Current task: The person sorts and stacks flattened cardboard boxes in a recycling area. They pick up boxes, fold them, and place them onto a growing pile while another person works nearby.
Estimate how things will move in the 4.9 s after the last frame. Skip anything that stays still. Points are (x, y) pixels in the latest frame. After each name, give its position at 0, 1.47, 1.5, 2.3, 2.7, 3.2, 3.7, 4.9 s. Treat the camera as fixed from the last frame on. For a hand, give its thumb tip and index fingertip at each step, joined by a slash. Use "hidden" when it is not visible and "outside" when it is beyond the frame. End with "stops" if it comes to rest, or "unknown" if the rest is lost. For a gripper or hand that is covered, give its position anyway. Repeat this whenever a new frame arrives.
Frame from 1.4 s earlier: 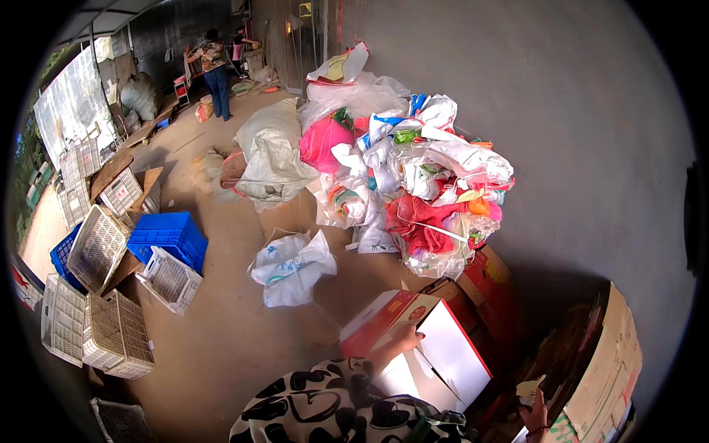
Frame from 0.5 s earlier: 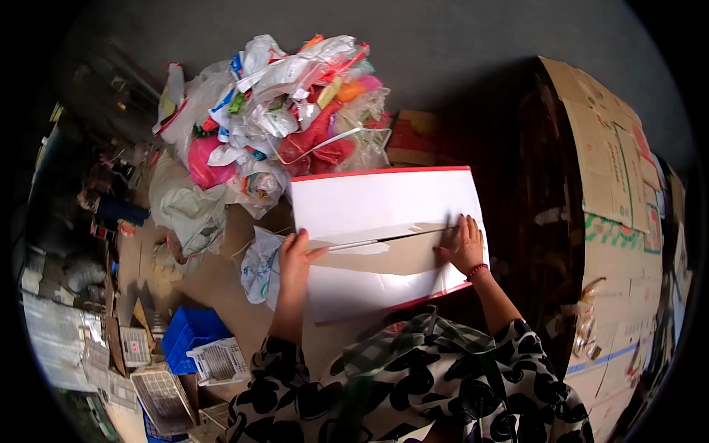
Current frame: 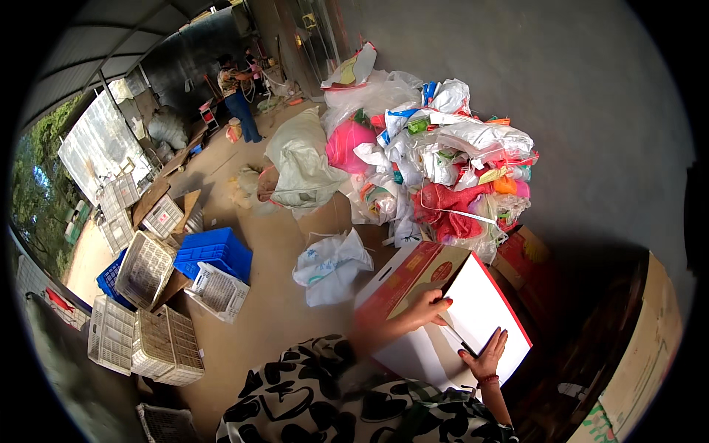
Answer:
red and white cardboard box: (441, 316) (462, 313) (461, 312) (461, 317) (470, 323) (482, 326) (515, 286) (503, 262)
left hand: (450, 300)/(449, 305) (497, 358)/(499, 330) (496, 358)/(499, 329) (490, 350)/(491, 332) (488, 350)/(486, 336) (500, 339)/(496, 324) (539, 267)/(533, 264) (549, 242)/(538, 235)
right hand: (460, 356)/(502, 328) (511, 313)/(526, 288) (511, 312)/(526, 288) (500, 324)/(513, 299) (513, 322)/(524, 298) (536, 305)/(543, 287) (549, 256)/(552, 207) (542, 307)/(550, 276)

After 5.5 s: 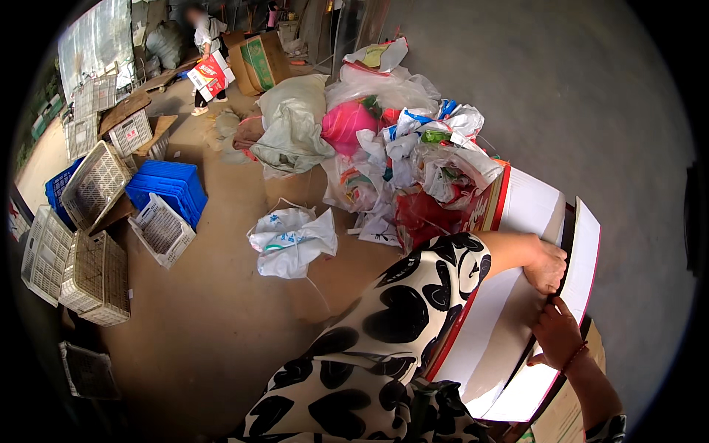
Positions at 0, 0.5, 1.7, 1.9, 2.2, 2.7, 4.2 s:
red and white cardboard box: (515, 293) (508, 292) (475, 329) (480, 338) (487, 344) (474, 345) (465, 358)
left hand: (549, 293)/(542, 283) (540, 292)/(536, 283) (499, 289)/(495, 280) (506, 278)/(497, 273) (530, 263)/(517, 257) (457, 328)/(487, 293) (520, 306)/(505, 296)
right hand: (534, 360)/(540, 330) (503, 358)/(519, 330) (458, 389)/(470, 371) (471, 400)/(486, 387) (483, 398)/(495, 379) (488, 341)/(500, 337) (476, 360)/(486, 365)

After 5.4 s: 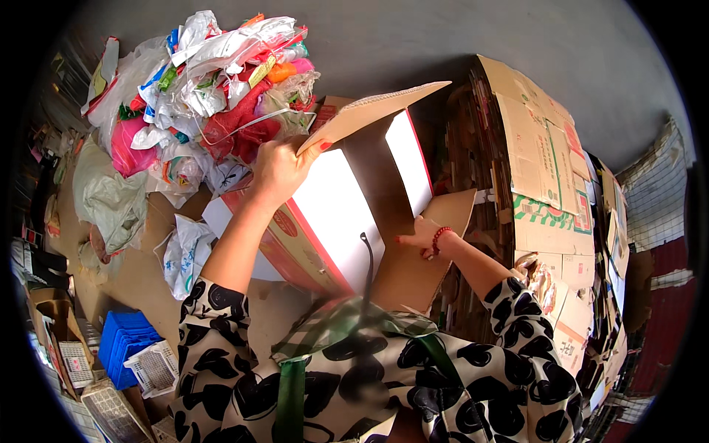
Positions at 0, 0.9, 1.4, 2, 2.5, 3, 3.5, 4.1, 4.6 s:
red and white cardboard box: (354, 205) (373, 174) (378, 157) (367, 199) (379, 216) (463, 122) (627, 197) (546, 245) (561, 253)
left hand: (331, 140)/(317, 144) (280, 139)/(276, 142) (314, 170)/(294, 161) (276, 212)/(279, 194) (293, 287)/(305, 264) (275, 234)/(289, 194) (561, 149)/(597, 165) (495, 211)/(492, 182) (519, 212)/(519, 207)
right hand: (401, 239)/(423, 228) (482, 117)/(486, 122) (476, 105)/(476, 107) (483, 134)/(482, 144) (414, 178)/(424, 177) (552, 141)/(571, 119) (636, 331)/(641, 322) (544, 336)/(535, 337) (566, 335)/(565, 334)

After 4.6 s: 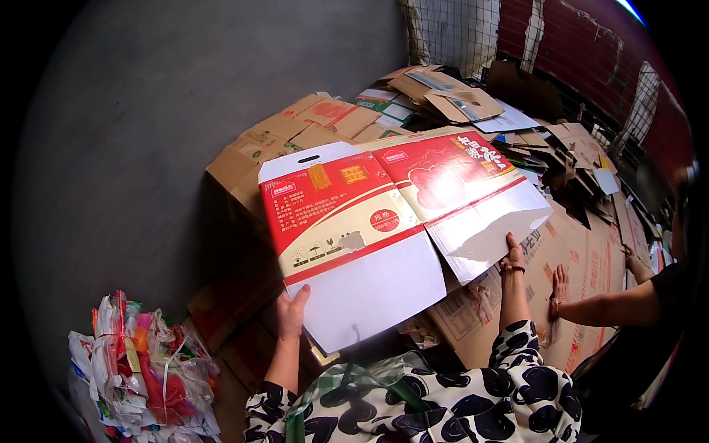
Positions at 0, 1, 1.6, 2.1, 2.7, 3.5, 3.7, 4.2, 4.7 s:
red and white cardboard box: (397, 227) (391, 215) (388, 213) (398, 209) (400, 209) (383, 214) (379, 215) (376, 214) (371, 226)
left hand: (304, 287)/(305, 278) (339, 283)/(337, 279) (341, 280)/(343, 276) (331, 280)/(331, 278) (303, 255)/(304, 262) unknown
right hand: (505, 234)/(505, 231) (455, 228)/(475, 226) (460, 230)/(470, 231) (445, 238)/(468, 226) (434, 228)/(453, 210) unknown

